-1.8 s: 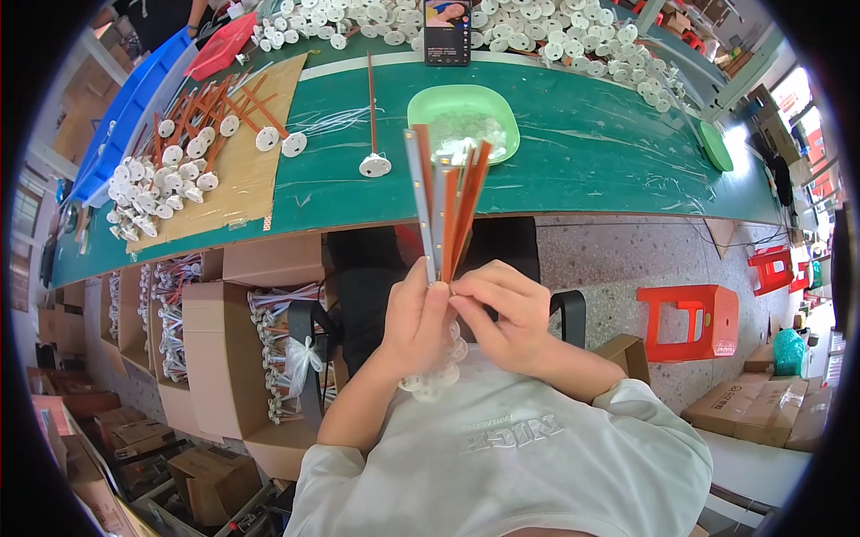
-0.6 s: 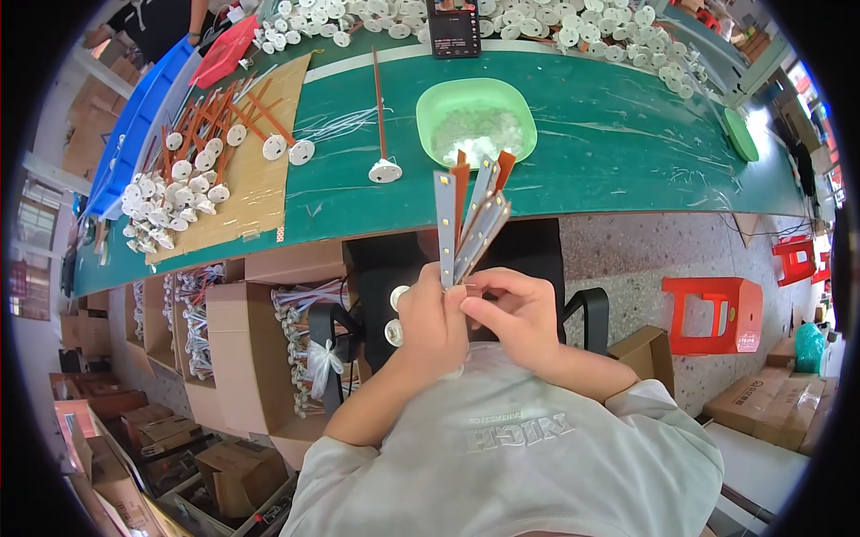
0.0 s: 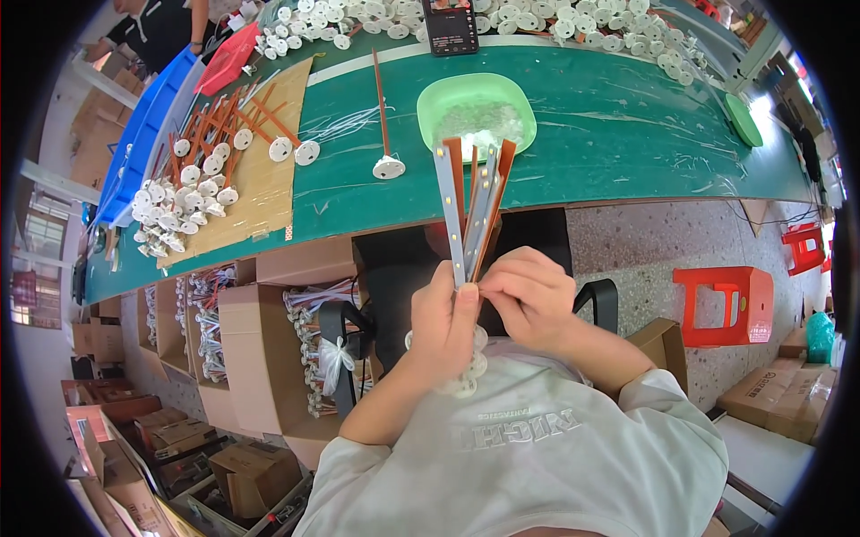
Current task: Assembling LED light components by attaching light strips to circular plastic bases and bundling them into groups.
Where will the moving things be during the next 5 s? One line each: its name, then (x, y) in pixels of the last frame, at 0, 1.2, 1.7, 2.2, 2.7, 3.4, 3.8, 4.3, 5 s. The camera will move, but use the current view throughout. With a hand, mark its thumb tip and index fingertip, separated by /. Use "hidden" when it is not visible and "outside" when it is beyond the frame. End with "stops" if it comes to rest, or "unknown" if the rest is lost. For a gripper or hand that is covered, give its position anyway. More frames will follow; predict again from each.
bundle of LED strips with white bases: (466, 275) (489, 276) (503, 292) (462, 276) (204, 335) (311, 385) (351, 330) (364, 314) hidden
left hand: (471, 285)/(477, 278) (495, 285)/(494, 281) (497, 301)/(491, 280) (468, 285)/(476, 275) (176, 317)/(180, 311) (295, 370)/(299, 373) (344, 321)/(342, 330) (369, 306)/(363, 320) (321, 304)/(332, 307)
right hand: (490, 288)/(487, 279) (509, 286)/(503, 276) (511, 298)/(503, 280) (497, 299)/(485, 281) (300, 269)/(282, 259) (311, 233)/(270, 219) (322, 225)/(272, 211) (317, 232)/(268, 213) (285, 408)/(279, 395)

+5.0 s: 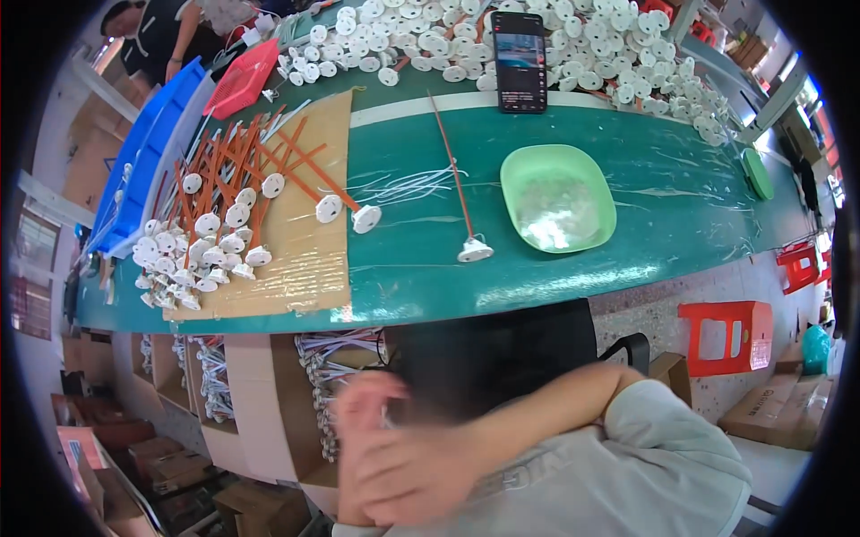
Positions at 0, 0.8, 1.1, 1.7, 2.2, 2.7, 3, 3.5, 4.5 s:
left hand: (383, 390)/(392, 391) (568, 376)/(561, 374) (474, 257)/(463, 234) (476, 257)/(466, 242) (481, 264)/(483, 247) (485, 262)/(485, 243) stops
right hand: (383, 515)/(378, 507) (485, 518)/(489, 510) (498, 463)/(509, 460) (610, 269)/(615, 272) (623, 212)/(626, 207) (619, 212)/(623, 208) (619, 213)/(623, 210) (620, 208)/(639, 211) (621, 218)/(639, 218)

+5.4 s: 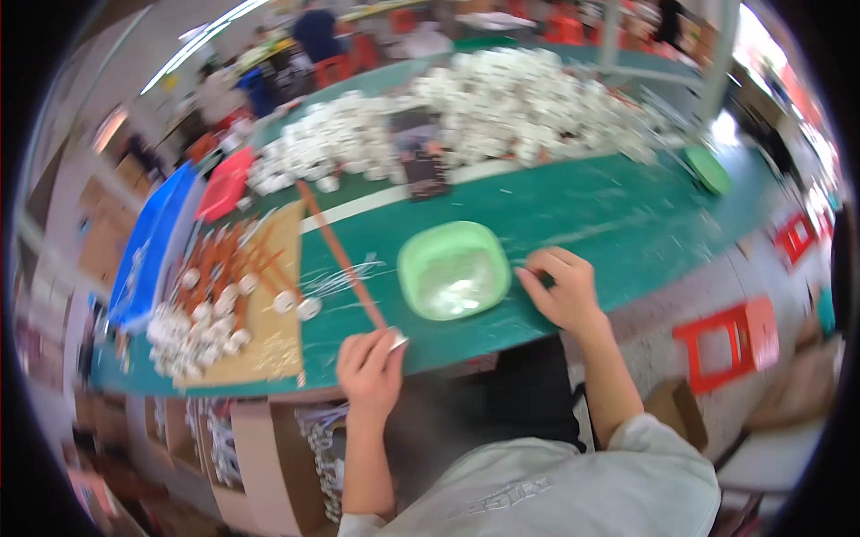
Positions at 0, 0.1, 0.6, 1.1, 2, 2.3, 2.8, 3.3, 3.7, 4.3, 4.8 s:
single orange LED strip with white base: (349, 271) (350, 278) (489, 272) (615, 124) (609, 128) stops
small bunch of LED strips with white bases: hidden hidden hidden hidden hidden hidden (230, 269) (223, 255) (262, 216) (258, 224) (206, 257)
left hand: (398, 343)/(391, 334) (410, 367)/(401, 361) (508, 419)/(503, 400) (330, 336)/(317, 329) (265, 324)/(269, 343) (271, 326)/(271, 345) (274, 326)/(273, 344) stops
right hand: (527, 270)/(534, 270) (520, 289)/(525, 289) (509, 390)/(512, 383) (596, 174)/(599, 171) (335, 215)/(352, 210) (295, 282)/(300, 271) (209, 282)/(224, 265) (223, 264)/(228, 261) (247, 223)/(253, 225) (247, 239)/(253, 235) (203, 275)/(218, 267)

